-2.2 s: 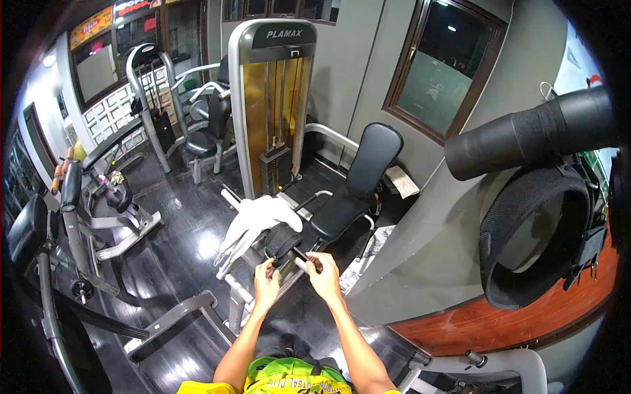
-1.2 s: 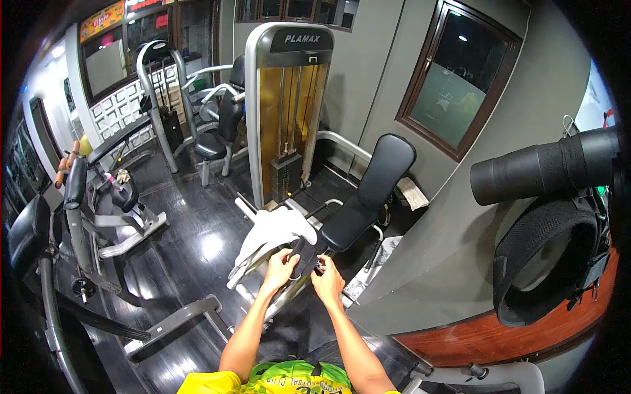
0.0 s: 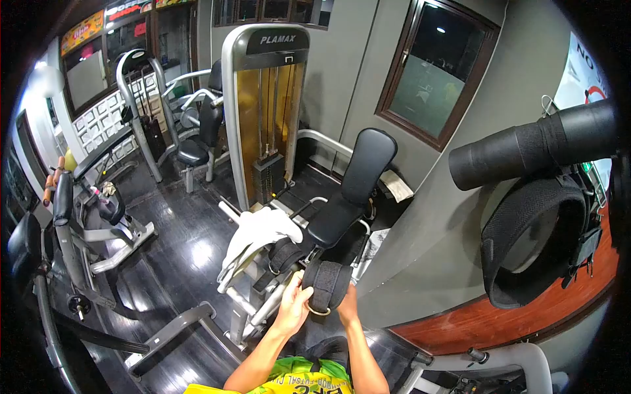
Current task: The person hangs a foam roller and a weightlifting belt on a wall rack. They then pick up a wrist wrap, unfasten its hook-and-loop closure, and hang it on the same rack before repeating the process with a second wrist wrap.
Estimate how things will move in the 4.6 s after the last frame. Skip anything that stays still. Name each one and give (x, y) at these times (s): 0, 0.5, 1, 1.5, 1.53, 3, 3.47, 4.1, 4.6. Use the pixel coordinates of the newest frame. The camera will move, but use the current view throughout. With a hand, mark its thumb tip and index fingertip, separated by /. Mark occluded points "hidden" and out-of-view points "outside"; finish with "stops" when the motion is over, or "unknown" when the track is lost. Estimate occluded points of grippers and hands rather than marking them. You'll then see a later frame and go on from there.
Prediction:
black wrist wrap with metal ring: (325, 283) (300, 272) (281, 288) (303, 312) (306, 319) (339, 316) (338, 308) (342, 306) (337, 300)
left hand: (311, 287)/(312, 275) (281, 268)/(292, 254) (254, 259)/(271, 262) (287, 291)/(301, 280) (291, 292)/(304, 284) (337, 304)/(338, 300) (333, 297)/(331, 296) (335, 289)/(331, 289) (326, 279)/(330, 283)
right hand: (332, 284)/(328, 278) (331, 333)/(321, 332) (374, 338)/(367, 324) (396, 321)/(390, 312) (394, 319)/(387, 312) (341, 317)/(352, 301) (355, 297)/(356, 294) (381, 283)/(376, 283) (355, 298)/(356, 296)

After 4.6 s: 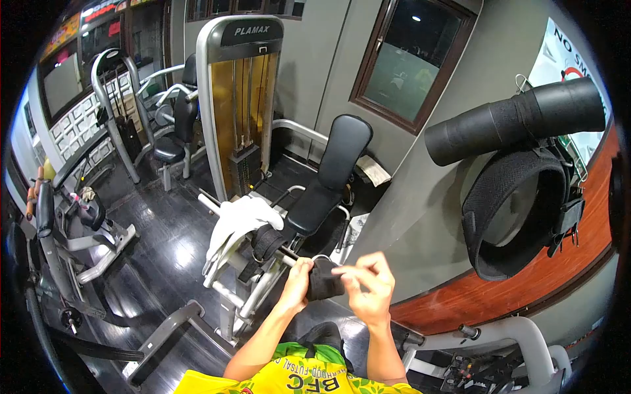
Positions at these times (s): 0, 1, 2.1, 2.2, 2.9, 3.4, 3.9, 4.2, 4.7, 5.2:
black wrist wrap with metal ring: (323, 280) (304, 250) (327, 288) (328, 289) (375, 284) (470, 297) (568, 268) (591, 240) (578, 207) (572, 200)
left hand: (311, 261)/(314, 265) (275, 240)/(292, 224) (308, 265)/(327, 257) (305, 264)/(325, 260) (373, 265)/(372, 261) (486, 275)/(487, 274) (581, 246)/(584, 232) (582, 217)/(581, 208) (578, 179)/(577, 172) (568, 183)/(568, 178)
right hand: (342, 274)/(342, 272) (313, 325)/(317, 322) (342, 285)/(349, 270) (347, 280)/(351, 266) (391, 270)/(397, 268) (488, 287)/(491, 282) (588, 248)/(582, 250) (606, 219)/(601, 219) (580, 179)/(578, 186) (570, 174)/(570, 174)

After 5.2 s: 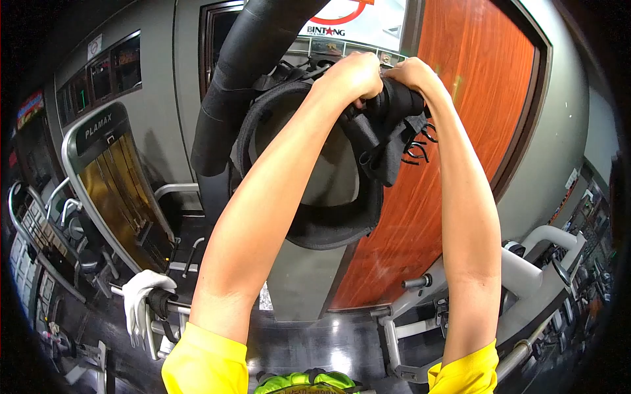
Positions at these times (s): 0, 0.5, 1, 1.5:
left hand: (362, 86)/(372, 80) (359, 65)/(365, 56) (214, 236)/(216, 228) (176, 321)/(177, 317)
right hand: (384, 75)/(393, 75) (422, 64)/(420, 61) (343, 223)/(334, 218) (212, 287)/(208, 283)

